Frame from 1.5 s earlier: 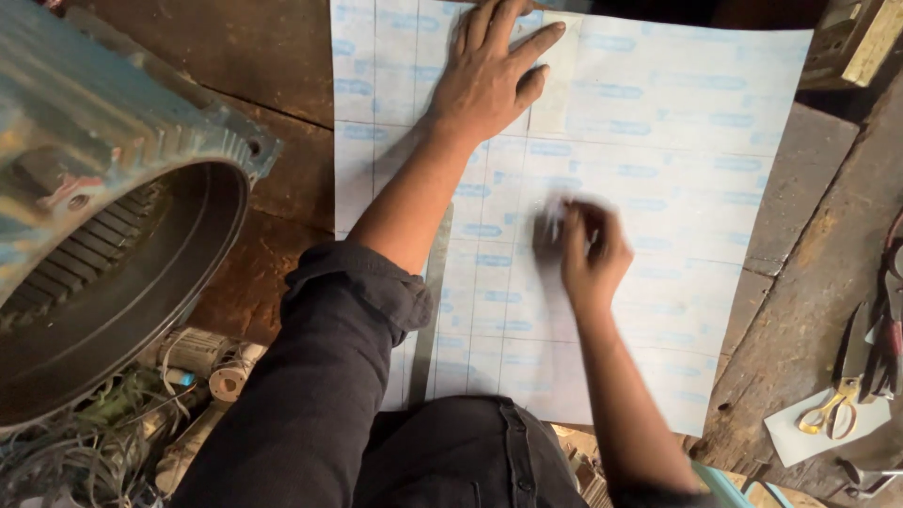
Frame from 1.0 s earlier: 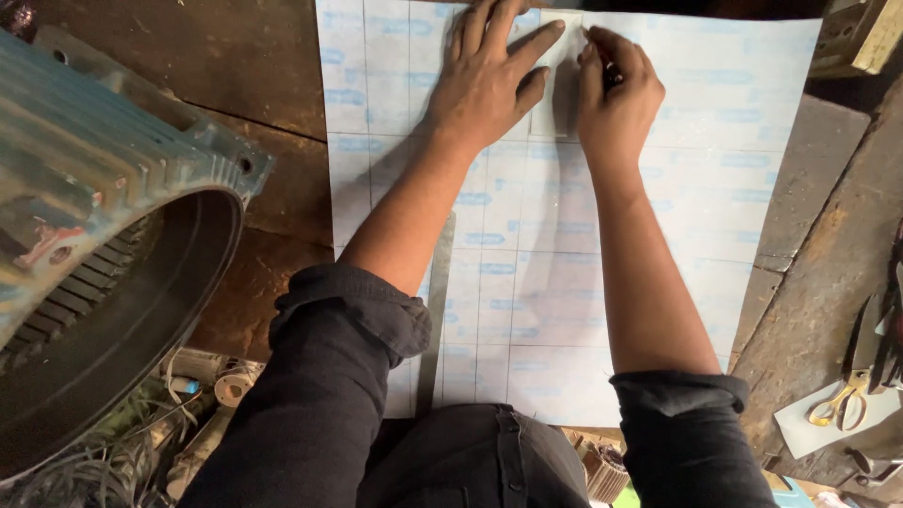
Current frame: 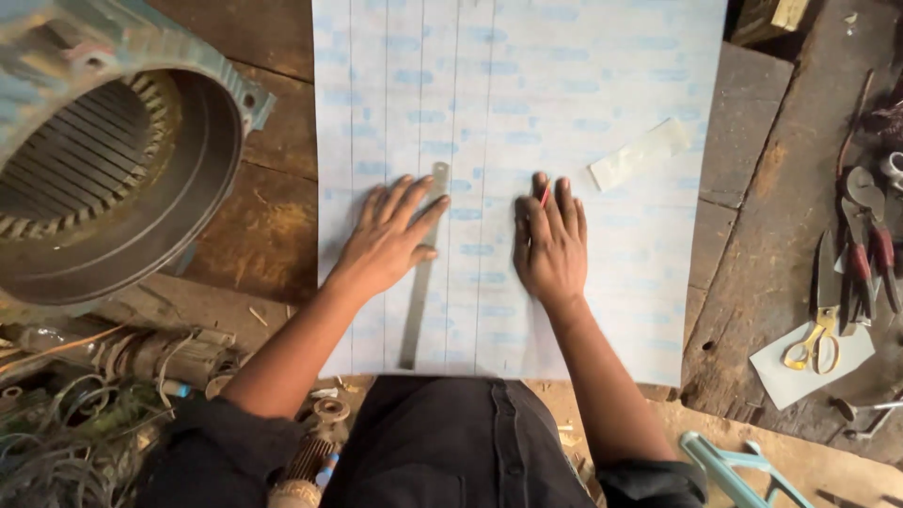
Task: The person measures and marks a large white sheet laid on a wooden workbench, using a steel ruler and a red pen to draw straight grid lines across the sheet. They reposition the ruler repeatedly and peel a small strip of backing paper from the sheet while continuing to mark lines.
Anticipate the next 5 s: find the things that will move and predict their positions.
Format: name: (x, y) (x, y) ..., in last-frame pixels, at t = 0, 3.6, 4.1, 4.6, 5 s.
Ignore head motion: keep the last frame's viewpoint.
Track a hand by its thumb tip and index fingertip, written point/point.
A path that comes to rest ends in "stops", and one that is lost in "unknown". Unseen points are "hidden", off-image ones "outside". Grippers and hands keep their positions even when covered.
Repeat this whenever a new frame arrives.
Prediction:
steel ruler: (425, 265) hidden (510, 142) (491, 177) (482, 238)
red pen: (545, 200) (534, 246) (552, 49) (537, 279) (528, 200)
large white sheet with blue print: (508, 167) (510, 193) (510, 193) (505, 199) (481, 162)
right hand: (525, 221)/(526, 202) (522, 232)/(518, 214) (528, 19)/(522, 23) (526, 304)/(525, 274) (515, 229)/(514, 199)

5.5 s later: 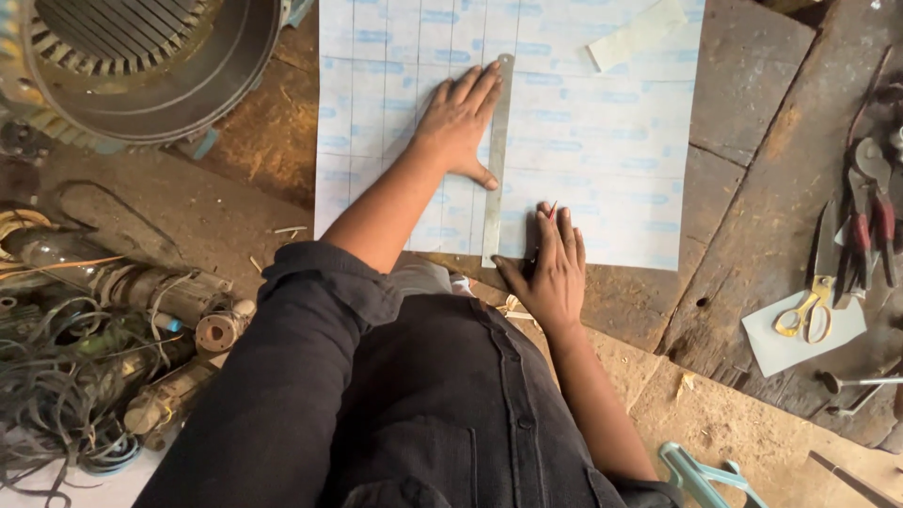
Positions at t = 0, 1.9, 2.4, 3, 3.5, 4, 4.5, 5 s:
steel ruler: (498, 161) (499, 156) (500, 156) (502, 157) (503, 158) (448, 144) (409, 107) (409, 107)
red pen: (550, 213) (540, 220) (524, 216) hidden hidden (590, 195) (598, 75) hidden
small pale paper strip: (636, 35) (636, 35) (636, 35) (636, 35) (636, 35) (636, 35) (611, 41) (551, 200)
right hand: (498, 258)/(545, 212) (542, 223)/(538, 211) (521, 218)/(517, 206) (508, 189)/(508, 160) (511, 196)/(509, 174) (585, 220)/(584, 191) (583, 60)/(598, 17) (527, 262)/(526, 230)

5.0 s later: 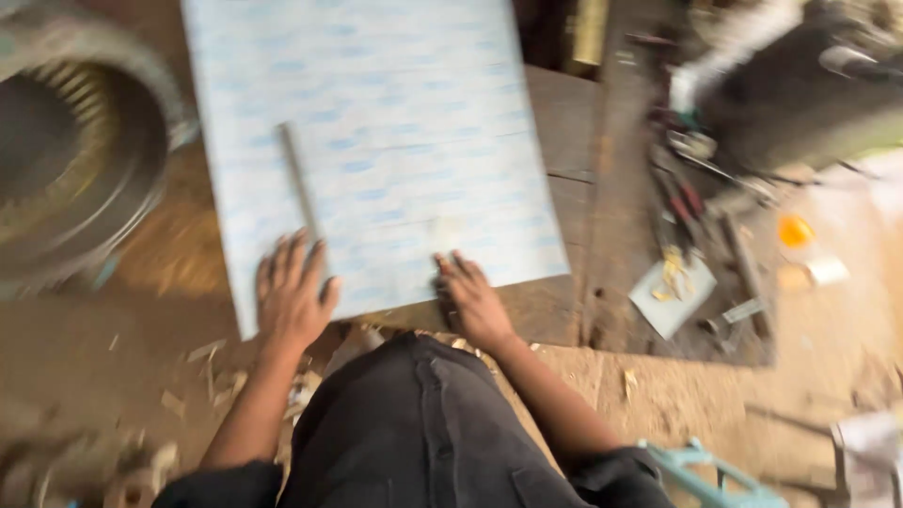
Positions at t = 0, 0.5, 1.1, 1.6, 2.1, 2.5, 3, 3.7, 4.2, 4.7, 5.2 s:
red pen: hidden hidden (476, 265) (476, 265) (477, 269) hidden hidden (478, 293) (473, 294) (463, 294) (459, 296)
small pale paper strip: (446, 240) (456, 254) (455, 250) (457, 249) (459, 250) (474, 250) (441, 287) (426, 299) (423, 306) stops
left hand: (334, 278)/(318, 242) (320, 280)/(307, 242) (280, 299)/(258, 275) (314, 304)/(308, 293) (357, 304)/(363, 282) (392, 297)/(397, 277) (420, 299)/(425, 276) (417, 299)/(418, 271) (416, 309)/(418, 281) stops
right hand: (447, 303)/(438, 275) (441, 291)/(444, 272) (462, 283)/(468, 269) (465, 286)/(469, 274) (463, 284)/(467, 271) (456, 288)/(458, 273) (434, 332)/(433, 308) (462, 285)/(458, 279) (461, 289)/(461, 282) (454, 291)/(455, 282) (446, 291)/(447, 281)

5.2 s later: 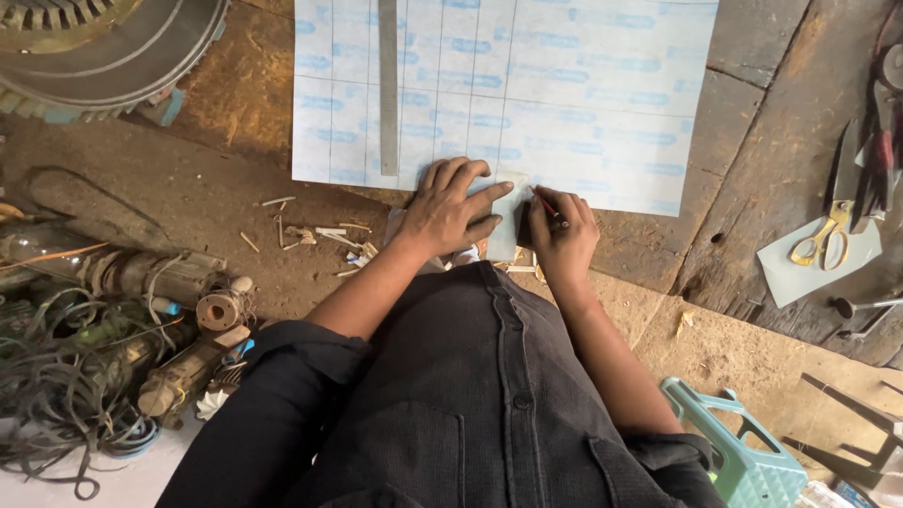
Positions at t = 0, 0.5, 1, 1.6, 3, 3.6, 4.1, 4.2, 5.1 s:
red pen: (550, 209) (532, 219) (568, 190) (548, 209) (562, 57) (554, 112) (558, 117) (557, 114) outside
small pale paper strip: (508, 216) (508, 217) (505, 209) (521, 71) (523, 74) outside outside outside outside
large white sheet with blue print: (499, 45) (499, 45) (507, 9) (501, 34) (502, 55) (498, 59) (499, 44) stops
left hand: (497, 220)/(507, 186) (498, 223)/(507, 185) (495, 217)/(505, 181) (510, 70)/(522, 31) (512, 71)/(528, 29) outside outside outside outside
right hand: (536, 200)/(539, 189) (525, 209)/(532, 192) (556, 177)/(557, 167) (533, 187)/(532, 180) (552, 46)/(553, 32) (543, 97)/(544, 86) (546, 101)/(546, 91) (546, 98)/(546, 89) outside

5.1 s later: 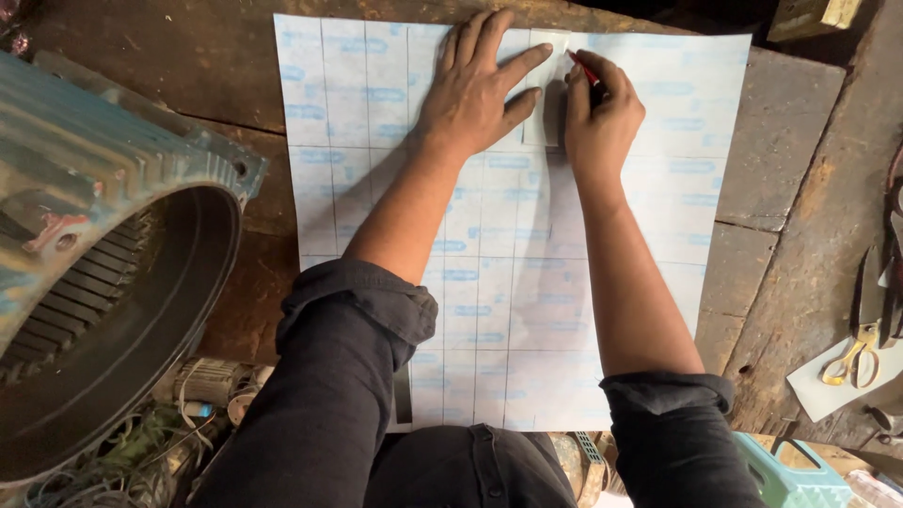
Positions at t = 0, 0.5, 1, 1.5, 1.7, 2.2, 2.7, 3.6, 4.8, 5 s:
steel ruler: (402, 388) (402, 388) (434, 397) (594, 305) (610, 281) (612, 272) (612, 268) (604, 265) hidden hidden
red pen: (588, 75) (584, 112) (597, 270) (536, 293) (538, 285) (543, 286) (542, 284) (544, 286) (573, 217) (573, 241)
small pale paper strip: (546, 87) (549, 97) (700, 233) stops
left hand: (544, 91)/(553, 40) (543, 90)/(553, 40) (407, 325)/(405, 266) (543, 169)/(534, 85) (553, 158)/(550, 66) (521, 189)/(538, 59) stops
right hand: (578, 55)/(577, 41) (572, 108)/(569, 80) (583, 286)/(585, 263) (536, 324)/(520, 299) (529, 317)/(522, 291) (529, 315)/(526, 292) (527, 315)/(525, 292) (532, 312)/(529, 292) (568, 220)/(564, 206) (562, 226)/(560, 210)

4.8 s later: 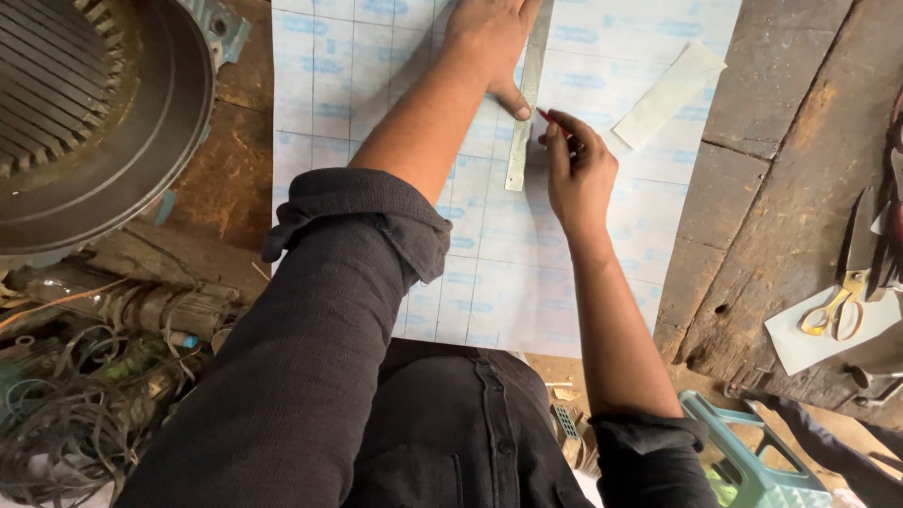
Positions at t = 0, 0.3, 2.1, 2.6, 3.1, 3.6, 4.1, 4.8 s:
steel ruler: hidden hidden (536, 84) (526, 79) (492, 190) (503, 189) stops
red pen: (559, 128) (555, 152) hidden (563, 238) (546, 183) (556, 248) stops
large white sheet with blue print: (487, 141) (487, 141) (487, 141) (487, 141) (474, 131) (477, 209) stops

